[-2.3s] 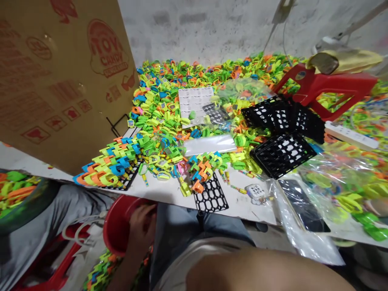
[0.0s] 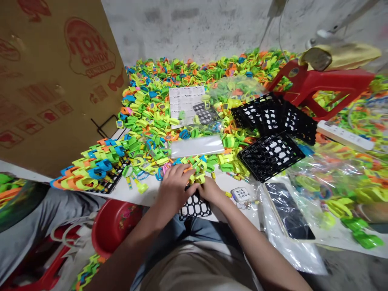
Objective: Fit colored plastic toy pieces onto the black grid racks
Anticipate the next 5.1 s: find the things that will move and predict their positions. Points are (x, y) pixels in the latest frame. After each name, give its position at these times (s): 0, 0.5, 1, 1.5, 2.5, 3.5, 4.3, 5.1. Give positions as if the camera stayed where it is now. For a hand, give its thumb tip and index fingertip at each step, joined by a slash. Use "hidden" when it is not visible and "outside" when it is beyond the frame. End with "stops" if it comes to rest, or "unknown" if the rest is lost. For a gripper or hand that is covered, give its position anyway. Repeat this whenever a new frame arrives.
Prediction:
yellow toy piece: (141, 186) (141, 186) (141, 186) (144, 197) (191, 218) (201, 176) hidden hidden
left hand: (196, 183)/(195, 173) (199, 181)/(195, 168) (201, 179)/(198, 164) (145, 190)/(149, 190) (187, 229)/(192, 218) (204, 178)/(201, 161) (149, 185)/(147, 177) (201, 176)/(205, 163)
right hand: (197, 183)/(193, 183) (198, 185)/(192, 184) (197, 183)/(195, 185) (205, 196)/(204, 188) (191, 218)/(188, 216) (204, 183)/(200, 184) (208, 197)/(205, 195) (206, 182)/(202, 170)

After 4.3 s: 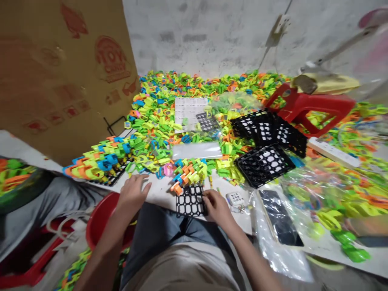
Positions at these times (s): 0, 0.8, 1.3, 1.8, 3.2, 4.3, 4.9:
left hand: (151, 181)/(150, 174) (199, 176)/(204, 165) (205, 176)/(205, 164) (205, 173)/(205, 163) (170, 223)/(178, 205) (188, 195)/(186, 178) (186, 190)/(184, 175)
right hand: (204, 197)/(202, 195) (204, 182)/(201, 171) (203, 182)/(205, 175) (202, 183)/(199, 182) (179, 217)/(176, 215) (186, 201)/(188, 205) (184, 194)/(183, 196)

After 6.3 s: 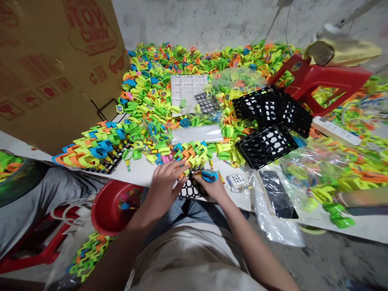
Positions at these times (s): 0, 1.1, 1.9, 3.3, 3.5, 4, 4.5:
black grid rack: (191, 185) (193, 186) (194, 178) (195, 186) (199, 185) (191, 182) (190, 180)
blue toy piece: (209, 175) (191, 168) stops
yellow toy piece: hidden hidden (175, 191) (196, 166) hidden hidden hidden
blue toy piece: (159, 160) (159, 160) (159, 160) (159, 160) (159, 160) (160, 161) (155, 171)
left hand: (187, 181)/(190, 169) (193, 168)/(192, 157) (177, 196)/(173, 199) (199, 167)/(198, 157) (202, 165)/(200, 156) (163, 164)/(160, 159) (154, 174)/(152, 171)
right hand: (196, 178)/(195, 175) (190, 176)/(190, 178) (184, 205)/(181, 194) (199, 177)/(197, 179) (198, 175)/(196, 177) (204, 182)/(201, 178) (187, 199)/(183, 190)

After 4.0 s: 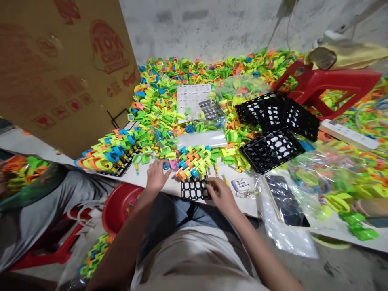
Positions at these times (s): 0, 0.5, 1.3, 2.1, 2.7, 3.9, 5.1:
blue toy piece: (166, 165) (162, 173) (222, 177) (208, 168) (202, 170) stops
yellow toy piece: hidden hidden hidden hidden hidden (181, 185) (178, 176)
left hand: (169, 168)/(167, 163) (160, 177)/(159, 174) (204, 173)/(208, 165) (210, 170)/(211, 159) (159, 166)/(161, 162) (181, 192)/(177, 185) (165, 208)/(161, 206)
right hand: (208, 185)/(205, 181) (192, 201)/(188, 193) (208, 177)/(208, 177) (207, 180)/(207, 182) (204, 200)/(201, 199) (184, 192)/(181, 191) (172, 217)/(170, 206)

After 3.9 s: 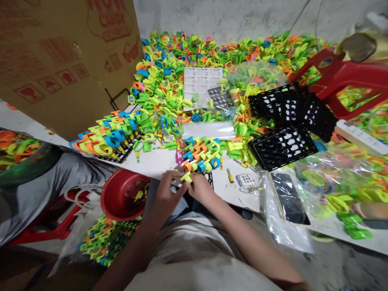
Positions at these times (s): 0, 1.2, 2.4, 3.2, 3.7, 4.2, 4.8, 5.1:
black grid rack: (203, 177) (200, 177) (196, 183) (199, 178) (198, 175) (200, 175) (199, 182) (197, 181)
yellow toy piece: (187, 176) (184, 167) hidden hidden hidden hidden hidden hidden
green toy piece: hidden (177, 184) (200, 179) (192, 169) hidden hidden hidden hidden
green toy piece: hidden hidden hidden hidden hidden (169, 162) (213, 181) (212, 181)
left hand: (186, 183)/(183, 176) (169, 198)/(165, 196) (201, 186)/(193, 172) (195, 172)/(195, 160) (159, 152)/(160, 145) (162, 177)/(160, 173) (194, 178)/(199, 167) (196, 181)/(198, 169)
right hand: (188, 183)/(184, 182) (177, 209)/(174, 197) (192, 180)/(188, 180) (192, 179)/(189, 180) (197, 181)/(193, 174) (185, 205)/(181, 199) (201, 180)/(198, 178) (203, 181)/(199, 180)

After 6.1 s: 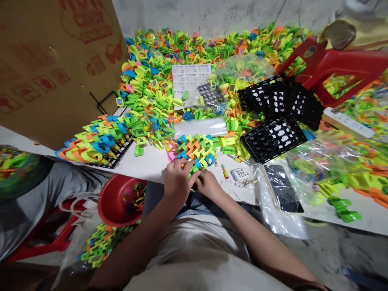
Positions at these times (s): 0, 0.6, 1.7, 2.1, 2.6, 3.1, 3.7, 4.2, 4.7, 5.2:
green toy piece: (139, 150) (137, 154) (151, 158) stops
yellow toy piece: hidden hidden hidden hidden (129, 145) (163, 215) (214, 172) (200, 173) (202, 166) (199, 168)
left hand: (198, 171)/(195, 161) (138, 155)/(135, 148) (141, 142)/(138, 141) (142, 143)/(139, 145) (133, 150)/(132, 152) (152, 223)/(152, 227) (198, 175)/(199, 168) (201, 176)/(203, 160) (205, 169)/(205, 159) (149, 159)/(148, 158)
right hand: (195, 177)/(194, 179) (203, 181)/(199, 181) (183, 206)/(176, 207) (182, 207)/(174, 208) (186, 202)/(179, 204) (183, 203)/(177, 186) (200, 175)/(200, 173) (201, 181)/(198, 182) (200, 176)/(200, 180) (209, 177)/(207, 174)

